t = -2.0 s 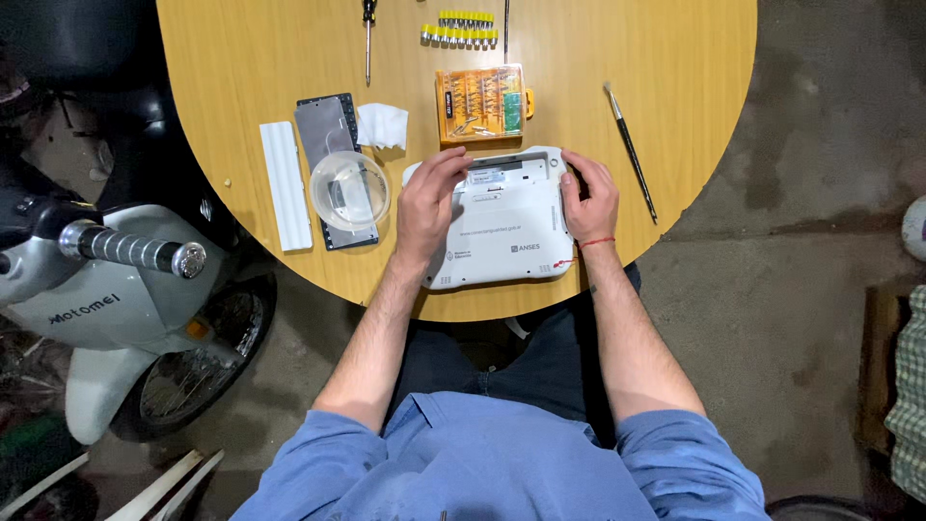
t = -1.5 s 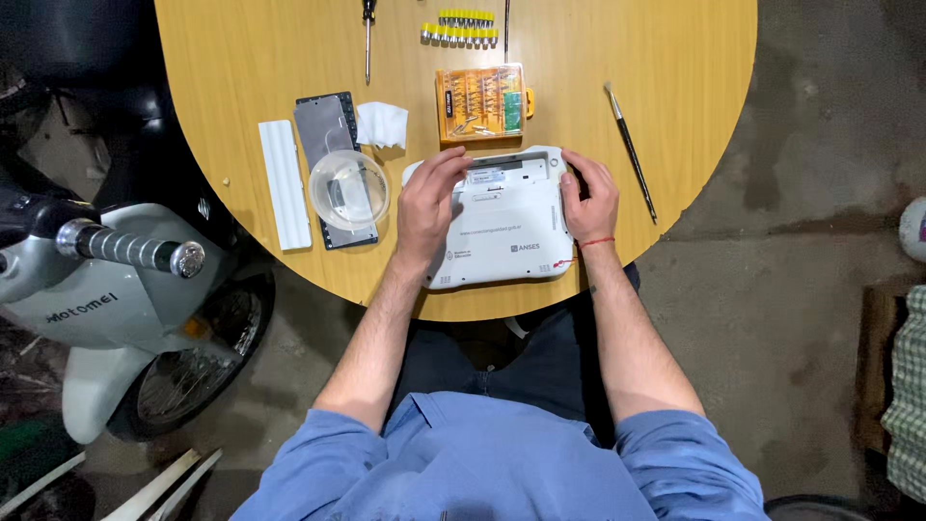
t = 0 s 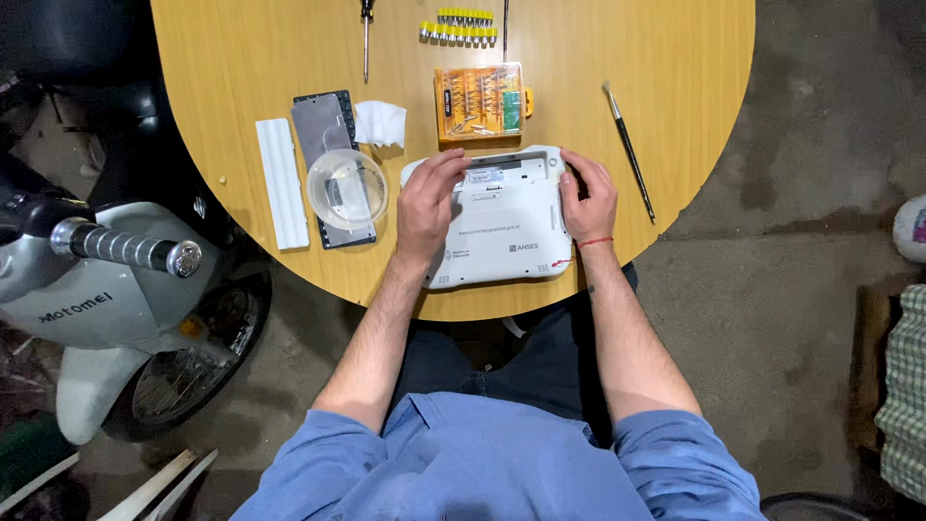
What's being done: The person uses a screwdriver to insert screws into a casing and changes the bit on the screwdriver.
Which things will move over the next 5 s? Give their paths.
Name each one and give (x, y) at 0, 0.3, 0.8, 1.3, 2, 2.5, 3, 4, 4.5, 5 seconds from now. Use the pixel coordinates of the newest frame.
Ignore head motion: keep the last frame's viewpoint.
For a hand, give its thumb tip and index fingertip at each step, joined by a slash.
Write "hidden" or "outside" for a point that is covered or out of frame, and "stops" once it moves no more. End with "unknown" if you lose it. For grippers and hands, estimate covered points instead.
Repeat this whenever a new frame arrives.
orange-handled screwdriver: hidden (457, 167) (456, 167) (458, 168) (457, 165) (458, 168) (456, 167) (456, 170) (436, 173) hidden

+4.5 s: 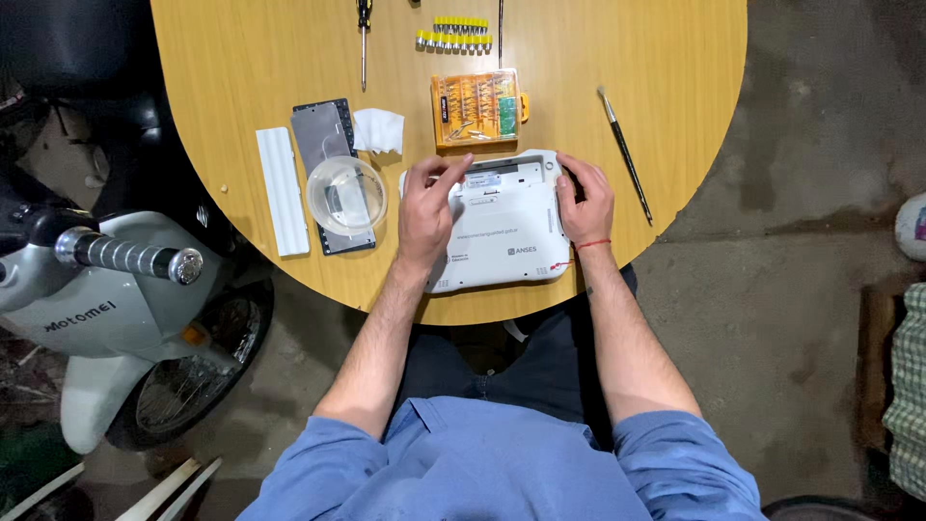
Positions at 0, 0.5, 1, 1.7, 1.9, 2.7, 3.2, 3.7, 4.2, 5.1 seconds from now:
left hand: (446, 179)/(469, 158) (449, 175)/(464, 154) (463, 178)/(473, 160) (442, 176)/(476, 157) (467, 175)/(469, 160) (459, 173)/(476, 160) (453, 176)/(475, 164) (448, 171)/(474, 163) (459, 170)/(473, 159) (448, 174)/(473, 158)

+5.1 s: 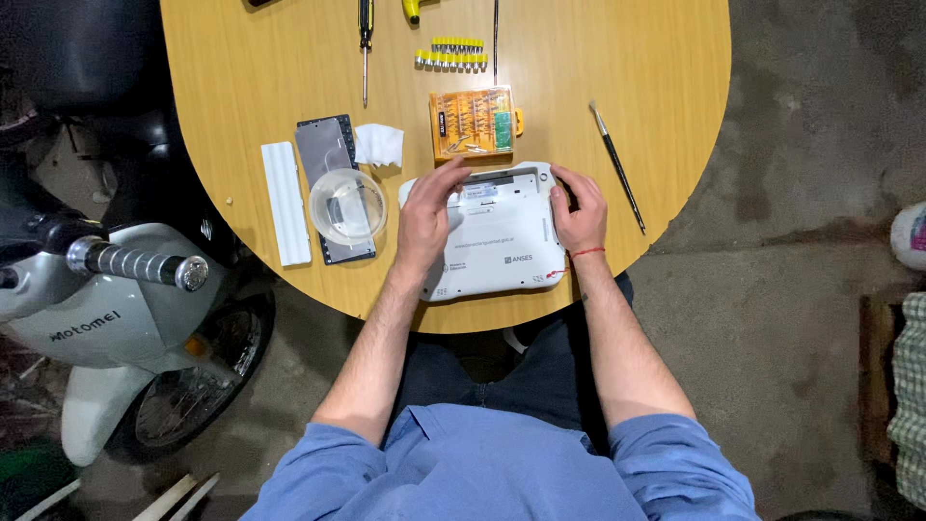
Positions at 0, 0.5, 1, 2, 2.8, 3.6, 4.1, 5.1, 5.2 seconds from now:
orange-handled screwdriver: hidden (451, 183) (452, 183) (452, 183) (452, 182) hidden hidden (495, 182) (495, 182)
left hand: (447, 184)/(471, 169) (451, 185)/(454, 165) (452, 188)/(454, 168) (451, 188)/(457, 168) (452, 186)/(457, 166) (455, 188)/(458, 167) (450, 206)/(464, 195) (443, 241)/(414, 200) (443, 242)/(416, 201)
right hand: (555, 184)/(550, 168) (555, 185)/(550, 169) (556, 185)/(550, 168) (555, 185)/(551, 169) (556, 185)/(551, 169) (555, 184)/(550, 168) (575, 179)/(568, 163) (487, 182)/(489, 175) (486, 184)/(489, 175)

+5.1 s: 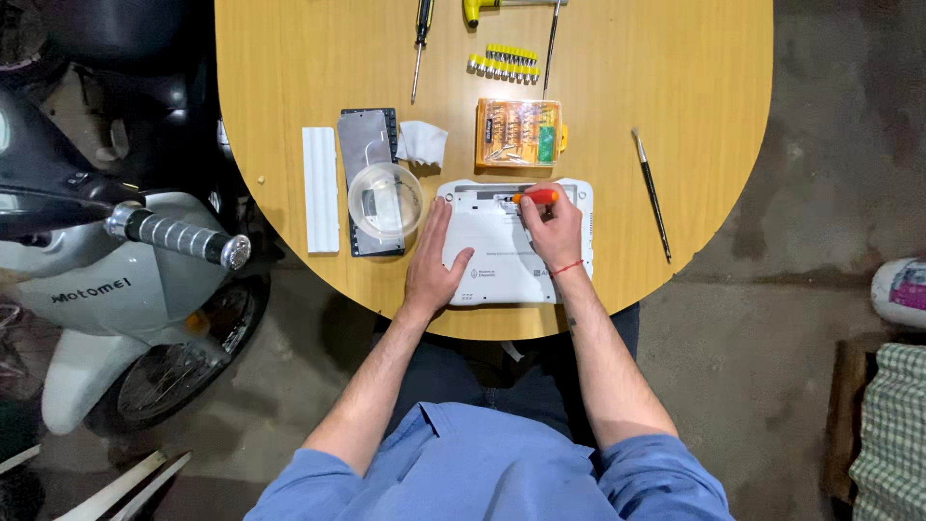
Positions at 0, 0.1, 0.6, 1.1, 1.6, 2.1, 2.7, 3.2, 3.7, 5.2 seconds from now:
orange-handled screwdriver: (532, 197) (532, 197) (533, 199) (533, 199) (525, 198) (505, 192) (503, 196) (507, 194) (507, 194) (521, 189)
left hand: (473, 248)/(450, 204) (473, 249)/(451, 206) (474, 250)/(456, 208) (473, 251)/(459, 210) (468, 252)/(460, 213) (467, 253)/(463, 215) stops
right hand: (524, 195)/(527, 189) (524, 197)/(527, 189) (526, 196)/(529, 189) (526, 196)/(528, 190) (513, 199)/(519, 192) (507, 198)/(491, 179) (496, 196)/(488, 191) (522, 191)/(502, 185) (518, 193)/(503, 179) (525, 188)/(529, 172)

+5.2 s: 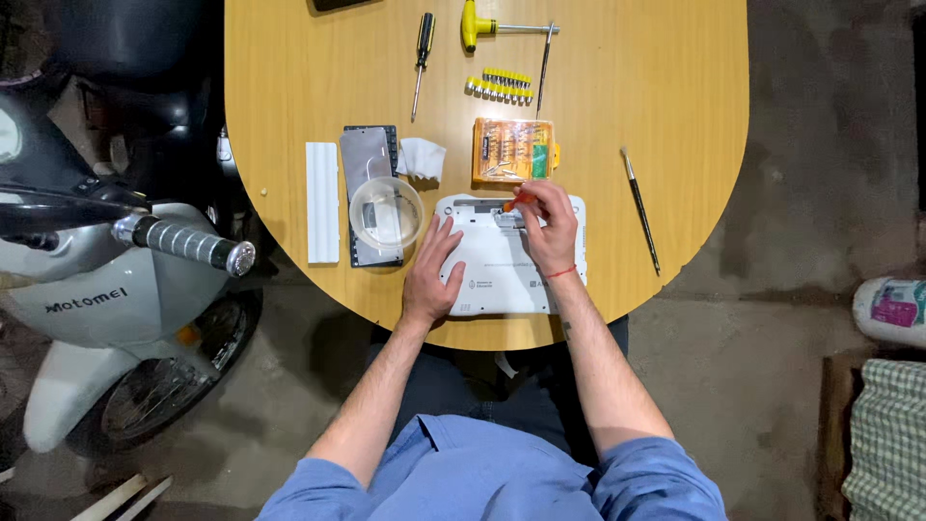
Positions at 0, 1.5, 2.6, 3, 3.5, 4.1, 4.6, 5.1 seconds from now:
orange-handled screwdriver: (517, 201) (556, 250) (535, 253) (531, 250) (546, 240) stops
clear round plastic container: (386, 213) (392, 210) (492, 258) stops
left hand: (463, 263)/(463, 233) (427, 233)/(365, 173) (496, 297)/(460, 228) (497, 300)/(464, 228) (484, 262)/(487, 245) (503, 251)/(506, 247) (498, 240)/(497, 229) (499, 241)/(498, 231)
right hand: (521, 201)/(524, 185) (570, 245)/(579, 240) (533, 260)/(541, 247) (532, 255)/(537, 244) (559, 243)/(571, 230) (564, 243)/(576, 231) (567, 251)/(577, 240) (566, 253)/(576, 241)

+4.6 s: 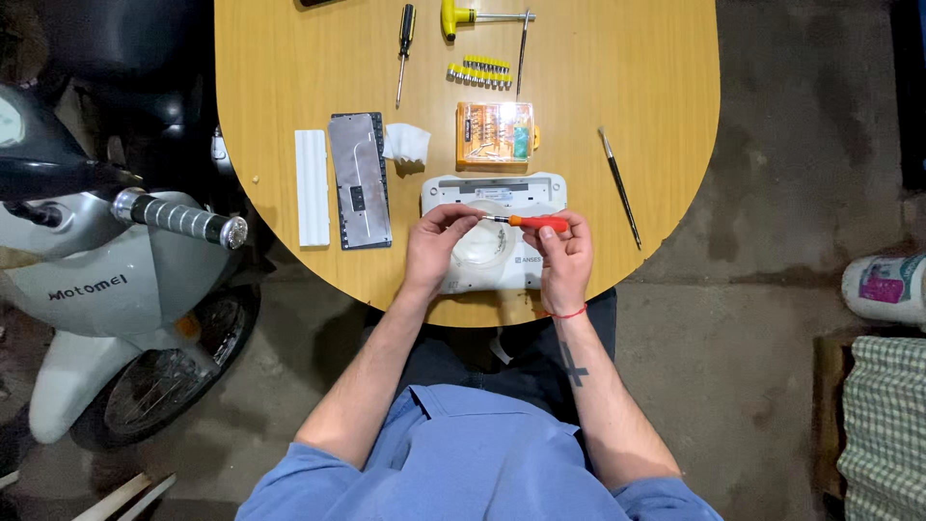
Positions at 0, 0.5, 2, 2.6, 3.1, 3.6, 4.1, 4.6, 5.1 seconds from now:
orange-handled screwdriver: (530, 221) (528, 223) (536, 220) (559, 192) (543, 187) (500, 179) (469, 179) (462, 180) (452, 176)
clear round plastic container: (479, 236) (479, 236) (479, 236) (468, 230) (381, 193) (365, 191) stops
left hand: (480, 217)/(478, 207) (481, 218)/(480, 210) (488, 220)/(482, 200) (438, 220)/(440, 206) (350, 204)/(346, 194) (346, 200)/(319, 190) (453, 242)/(432, 205) (452, 236)/(429, 196) (454, 237)/(429, 196)
right hand: (547, 228)/(556, 217) (545, 229)/(555, 218) (551, 225)/(558, 215) (572, 190)/(580, 176) (557, 184)/(565, 165) (515, 176)/(521, 156) (475, 178)/(481, 152) (463, 183)/(468, 155) (440, 178)/(441, 157)

